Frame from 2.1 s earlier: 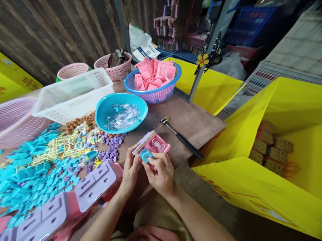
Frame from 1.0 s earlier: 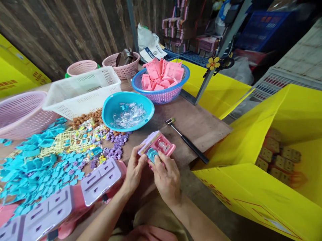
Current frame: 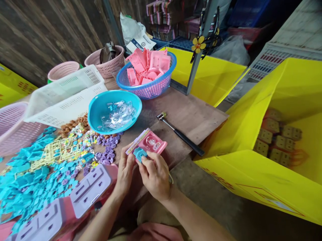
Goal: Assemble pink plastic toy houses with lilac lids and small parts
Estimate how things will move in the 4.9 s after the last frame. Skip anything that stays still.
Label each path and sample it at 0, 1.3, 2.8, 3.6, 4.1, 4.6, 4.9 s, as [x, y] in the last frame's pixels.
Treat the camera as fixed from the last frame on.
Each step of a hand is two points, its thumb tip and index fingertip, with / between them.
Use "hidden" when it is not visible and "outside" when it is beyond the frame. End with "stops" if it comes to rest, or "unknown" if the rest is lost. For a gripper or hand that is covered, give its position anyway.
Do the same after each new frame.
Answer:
pink toy house with lilac lid: [148, 145] [159, 150] [160, 149] [160, 149] [157, 148] [170, 113] [178, 103]
small turquoise plastic part: [140, 154] [165, 167] [167, 169] [159, 167] [154, 167] [165, 128] [167, 125]
left hand: [132, 154]/[132, 145] [155, 169]/[153, 153] [155, 167]/[151, 155] [161, 171]/[151, 154] [156, 171]/[146, 152] [126, 202]/[98, 166] [73, 167]/[76, 153]
right hand: [139, 162]/[140, 160] [162, 173]/[162, 176] [161, 174]/[161, 177] [161, 163]/[166, 142] [154, 167]/[165, 135] [152, 130]/[176, 101] [167, 106]/[187, 92]

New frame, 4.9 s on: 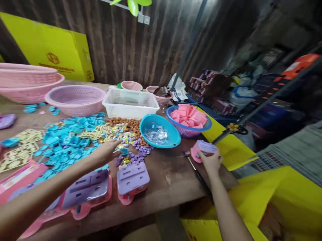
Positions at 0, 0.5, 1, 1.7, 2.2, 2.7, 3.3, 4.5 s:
pink toy house with lilac lid: [204, 151] [204, 154] [171, 166] stops
pink toy house with lilac lid: [133, 181] [133, 181] [133, 181] [144, 179] [144, 179] [143, 175] [144, 175] [147, 179]
small turquoise plastic part: [202, 163] [204, 161] [191, 167] [171, 177] stops
small turquoise plastic part: [124, 151] [126, 150] [137, 162] [158, 187] [144, 185] [141, 180] [142, 181] [144, 188]
left hand: [122, 151]/[124, 142] [123, 152]/[125, 150] [134, 161]/[137, 163] [140, 189]/[141, 167] [139, 183]/[139, 168] [136, 178]/[138, 169] [136, 178]/[137, 170] [146, 196]/[140, 173]
right hand: [200, 149]/[216, 148] [195, 158]/[214, 150] [164, 176]/[174, 160] [156, 193]/[158, 177] [141, 191]/[146, 183] [139, 185]/[140, 181] [140, 187]/[141, 185] [147, 181]/[156, 162]

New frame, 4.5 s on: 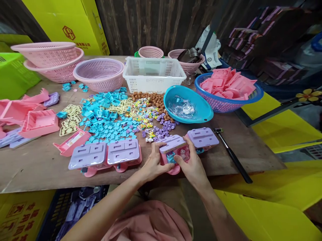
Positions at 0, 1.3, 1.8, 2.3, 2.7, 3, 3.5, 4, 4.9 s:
pink toy house with lilac lid: [124, 154] [124, 154] [130, 154] [135, 149] [135, 147] [135, 145] [136, 144] [136, 144] [137, 146]
small turquoise plastic part: hidden [135, 123] [135, 138] [135, 156] [133, 153] [132, 151] [132, 150] [132, 150] [134, 153]
left hand: [173, 164]/[166, 145] [129, 129]/[131, 130] [123, 163]/[131, 143] [128, 147]/[130, 139] [128, 148]/[131, 140] [128, 147]/[132, 141] [126, 145]/[131, 140] [125, 145]/[129, 140] [139, 159]/[132, 143]
right hand: [174, 152]/[182, 135] [149, 149]/[150, 136] unknown

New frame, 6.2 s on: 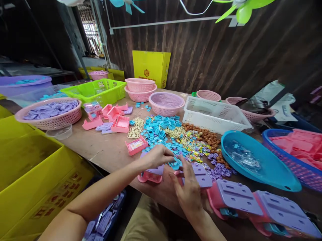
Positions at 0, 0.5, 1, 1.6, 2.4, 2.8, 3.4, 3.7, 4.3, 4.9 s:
pink toy house with lilac lid: [279, 216] [279, 216] [279, 216] [279, 216] [279, 216] [279, 216] [279, 216] [279, 216] [279, 216] [269, 213]
pink toy house with lilac lid: [197, 178] [193, 178] [193, 178] [193, 178] [193, 178] [193, 178] [193, 178] [193, 178] [191, 179] [188, 180]
pink toy house with lilac lid: [151, 170] [152, 166] [154, 167] [154, 164] [153, 164] [155, 163] [155, 166] [156, 168] [155, 171] [153, 167]
small turquoise plastic part: [190, 193] [190, 193] [190, 193] [190, 193] [190, 193] [190, 193] [190, 193] [190, 193] [189, 192] [180, 190]
small turquoise plastic part: [175, 163] [168, 172] [153, 172] [151, 168] [150, 167] [151, 169] [150, 171] [151, 177] [147, 182] [146, 178]
left hand: [172, 157]/[171, 163] [147, 172]/[152, 156] [143, 162]/[147, 159] [143, 162]/[146, 159] [143, 161]/[147, 160] [143, 161]/[146, 159] [151, 174]/[147, 158] [153, 180]/[149, 164] [148, 183]/[153, 154] [180, 190]/[185, 166]
right hand: [174, 172]/[178, 157] [167, 173]/[167, 165] [150, 175]/[154, 169] [150, 172]/[148, 169] [149, 172]/[150, 168] [151, 172]/[152, 172] [154, 169]/[164, 153] [156, 175]/[165, 157] [190, 182]/[187, 164] [268, 194]/[271, 189]

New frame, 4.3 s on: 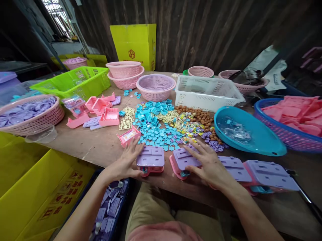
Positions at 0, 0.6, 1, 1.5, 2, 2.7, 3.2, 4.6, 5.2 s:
pink toy house with lilac lid: [269, 177] [261, 177] [237, 176] [237, 180] [237, 180] [237, 180] [237, 180] [270, 190] [272, 190]
pink toy house with lilac lid: [186, 161] [183, 162] [179, 162] stops
small turquoise plastic part: [261, 190] [259, 190] [239, 190] [242, 189] [242, 189] [242, 189] [242, 189] [270, 208] [269, 207]
small turquoise plastic part: [185, 173] [176, 172] [170, 172] stops
small round purple piece: hidden hidden hidden hidden hidden hidden [265, 180] [265, 212] [264, 212]
left hand: [145, 172]/[146, 143] [176, 172]/[180, 150] [170, 148]/[174, 140] [170, 140]/[172, 141] [172, 137]/[176, 139] [210, 147]/[212, 149] [228, 157]/[235, 161] [265, 198]/[260, 180] [267, 199]/[260, 180]
right hand: [185, 164]/[181, 147] [258, 162]/[260, 157] [234, 156]/[235, 149] [180, 145]/[174, 141] [184, 139]/[180, 139] [264, 176]/[263, 176] [271, 186]/[263, 183] [269, 215]/[259, 214] [270, 218]/[262, 217]

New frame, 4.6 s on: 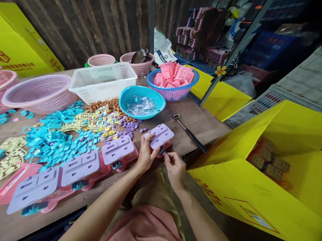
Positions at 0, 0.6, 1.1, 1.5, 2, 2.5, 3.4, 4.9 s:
pink toy house with lilac lid: [119, 152] [119, 152] [119, 152] [119, 152] [119, 152] [125, 151] [128, 149] [130, 148]
small turquoise plastic part: [162, 151] [161, 150] [161, 151] [161, 151] [162, 151] [163, 153] [154, 156] [154, 156]
small turquoise plastic part: [117, 165] [117, 165] [117, 165] [117, 165] [117, 165] [123, 164] [132, 162] hidden
left hand: [158, 146]/[154, 135] [159, 146]/[154, 135] [159, 146]/[154, 135] [159, 146]/[155, 135] [156, 158]/[148, 138] [124, 157]/[126, 144] [130, 151]/[130, 139] [133, 158]/[133, 140]
right hand: [165, 155]/[164, 157] [165, 156]/[163, 159] [164, 157]/[162, 159] [163, 155]/[161, 158] [178, 134]/[173, 130] [169, 130]/[168, 134] [132, 162]/[133, 161] [136, 164]/[135, 168]

